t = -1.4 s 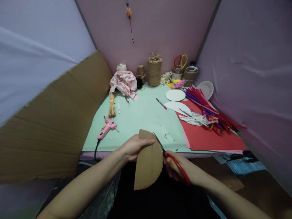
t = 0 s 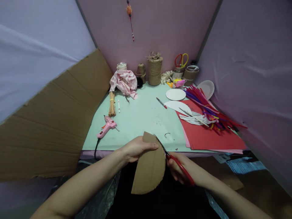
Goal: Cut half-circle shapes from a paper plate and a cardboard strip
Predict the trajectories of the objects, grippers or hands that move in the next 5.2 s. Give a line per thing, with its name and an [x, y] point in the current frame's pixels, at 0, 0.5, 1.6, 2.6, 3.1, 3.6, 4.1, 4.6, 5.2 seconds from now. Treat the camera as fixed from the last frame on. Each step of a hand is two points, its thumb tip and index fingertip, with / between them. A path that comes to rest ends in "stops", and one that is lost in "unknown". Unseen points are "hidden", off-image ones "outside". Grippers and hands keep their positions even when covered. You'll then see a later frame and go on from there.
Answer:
cardboard half-circle: [150, 165] [150, 167] [152, 167] [154, 165] [155, 164] [156, 158] [156, 157] [151, 133] [145, 120]
red-handled scissors: [173, 160] [173, 160] [174, 162] [177, 160] [176, 159] [179, 152] [179, 148] [184, 133] [176, 126]
left hand: [160, 146]/[160, 146] [161, 145]/[161, 147] [161, 146]/[163, 149] [163, 148]/[165, 150] [165, 149]/[168, 149] [168, 142]/[167, 146] [166, 139]/[166, 143] [138, 115]/[144, 116] [125, 121]/[130, 117]
right hand: [165, 158]/[166, 166] [167, 158]/[165, 166] [164, 164]/[172, 165] [166, 167]/[176, 163] [167, 166]/[176, 160] [170, 153]/[177, 154] [168, 146]/[177, 152] [182, 129]/[175, 139] [161, 129]/[167, 128]

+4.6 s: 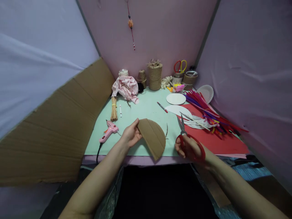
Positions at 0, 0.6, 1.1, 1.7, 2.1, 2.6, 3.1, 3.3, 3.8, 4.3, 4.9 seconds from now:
cardboard half-circle: [153, 137] [146, 125] [144, 127] [141, 125] [141, 126] [154, 137] [130, 126] [132, 125] [130, 125] [137, 124] [142, 127]
red-handled scissors: [185, 137] [177, 130] [176, 131] [175, 136] [176, 136] [173, 120] [185, 118] [169, 129] [164, 137] [172, 132] [181, 126]
thin cardboard sliver: [167, 130] [167, 130] [167, 130] [167, 130] [167, 130] [167, 130] [167, 130] [167, 132] [162, 139] hidden hidden
left hand: [139, 120]/[145, 120] [126, 125]/[132, 122] [148, 129]/[150, 126] [146, 128]/[147, 124] [147, 129]/[148, 125] [164, 142]/[165, 140] [138, 128]/[137, 126] [139, 128]/[138, 126] [139, 128]/[137, 127] [146, 128]/[145, 125] [152, 130]/[151, 128]
right hand: [183, 133]/[176, 143] [162, 134]/[168, 132] [162, 134]/[168, 131] [162, 139]/[167, 138] [163, 138]/[168, 137] [161, 127]/[167, 123] [181, 126]/[187, 124] [170, 133]/[169, 130] [166, 141]/[166, 140] unknown

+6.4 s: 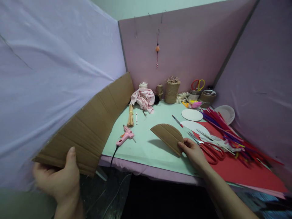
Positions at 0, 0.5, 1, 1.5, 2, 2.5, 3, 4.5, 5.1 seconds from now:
cardboard half-circle: [169, 137] [168, 137] [195, 125] [187, 110] [188, 103] [169, 137] [169, 139] [165, 145] [169, 140]
large cardboard strip: hidden hidden [158, 98] [172, 108] [169, 106] [169, 106] [169, 107] [171, 112] [170, 111]
right hand: [178, 141]/[180, 144] [178, 142]/[181, 144] [202, 132]/[196, 125] [198, 118]/[196, 118] [196, 111]/[195, 111] [184, 140]/[185, 140] [181, 141]/[182, 142] [178, 143]/[177, 138] [183, 139]/[181, 135]

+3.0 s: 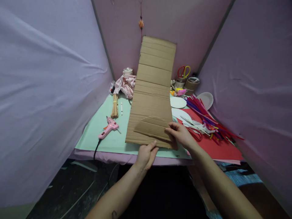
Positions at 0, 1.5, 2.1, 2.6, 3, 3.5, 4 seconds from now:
cardboard half-circle: [153, 128] [150, 134] [155, 129] [156, 127] [182, 102] [186, 108] [182, 106]
large cardboard strip: [152, 95] [155, 100] stops
left hand: [157, 140]/[156, 136] [137, 142]/[137, 132] [134, 133]/[131, 124] [137, 125]/[135, 122] stops
right hand: [165, 129]/[165, 129] [162, 132]/[161, 127] [167, 127]/[165, 124] [169, 125]/[167, 122] [189, 103]/[189, 104] [189, 120]/[188, 122] [194, 119]/[192, 120]

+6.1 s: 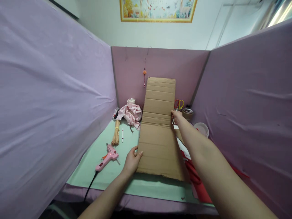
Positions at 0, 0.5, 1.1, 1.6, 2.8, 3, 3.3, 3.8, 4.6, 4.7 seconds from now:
large cardboard strip: [157, 123] [152, 120] [153, 120] [152, 120] [153, 117] [153, 117] [153, 117] [153, 119] stops
red and black pen: hidden [169, 121] [162, 148] [163, 150] [148, 164] [147, 164] [146, 164] [145, 165] [146, 169] [147, 169]
left hand: [144, 150]/[140, 146] [141, 145]/[138, 142] [143, 146]/[140, 144] [145, 137]/[144, 138] [144, 137]/[143, 136] [144, 137]/[143, 137] [144, 138]/[143, 137] [145, 146]/[143, 138] stops

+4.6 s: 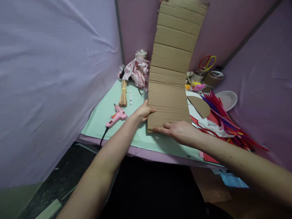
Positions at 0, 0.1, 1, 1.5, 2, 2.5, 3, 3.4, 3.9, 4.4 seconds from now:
red and black pen: [156, 130] [157, 130] [158, 132] [163, 132] [162, 131] [167, 131] [174, 131] [179, 131] [181, 130] [186, 130]
left hand: [157, 111]/[155, 101] [157, 111]/[155, 101] [155, 113]/[153, 103] [156, 112]/[153, 103] [153, 133]/[156, 122] stops
right hand: [168, 131]/[153, 129] [169, 131]/[153, 129] [171, 133]/[155, 131] [175, 134]/[161, 131] [176, 132]/[162, 130] [181, 132]/[166, 129] [187, 133]/[173, 129] [191, 133]/[178, 130] [193, 131]/[180, 129] [198, 131]/[185, 129]

